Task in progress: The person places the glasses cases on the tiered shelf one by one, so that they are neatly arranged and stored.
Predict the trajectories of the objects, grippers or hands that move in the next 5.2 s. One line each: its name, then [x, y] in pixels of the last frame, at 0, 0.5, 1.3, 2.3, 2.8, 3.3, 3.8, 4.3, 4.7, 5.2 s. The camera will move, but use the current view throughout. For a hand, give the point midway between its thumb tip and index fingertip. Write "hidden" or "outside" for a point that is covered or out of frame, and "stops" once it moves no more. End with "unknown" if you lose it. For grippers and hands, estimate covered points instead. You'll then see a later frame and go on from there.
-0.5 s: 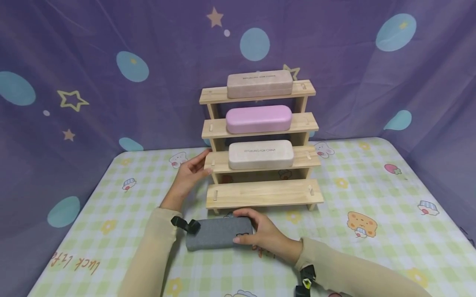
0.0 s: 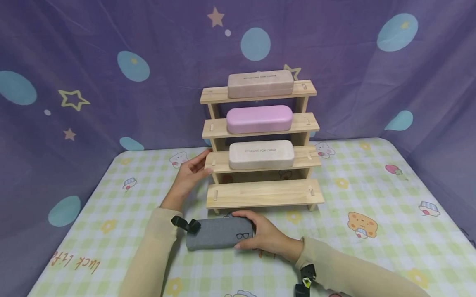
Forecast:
gray glasses case: [220, 233] [220, 233] [224, 235] [254, 231] [263, 211] [265, 194] [265, 193] stops
right hand: [228, 229] [226, 230] [230, 231] [261, 224] [273, 207] [274, 194] [273, 190] [271, 190] stops

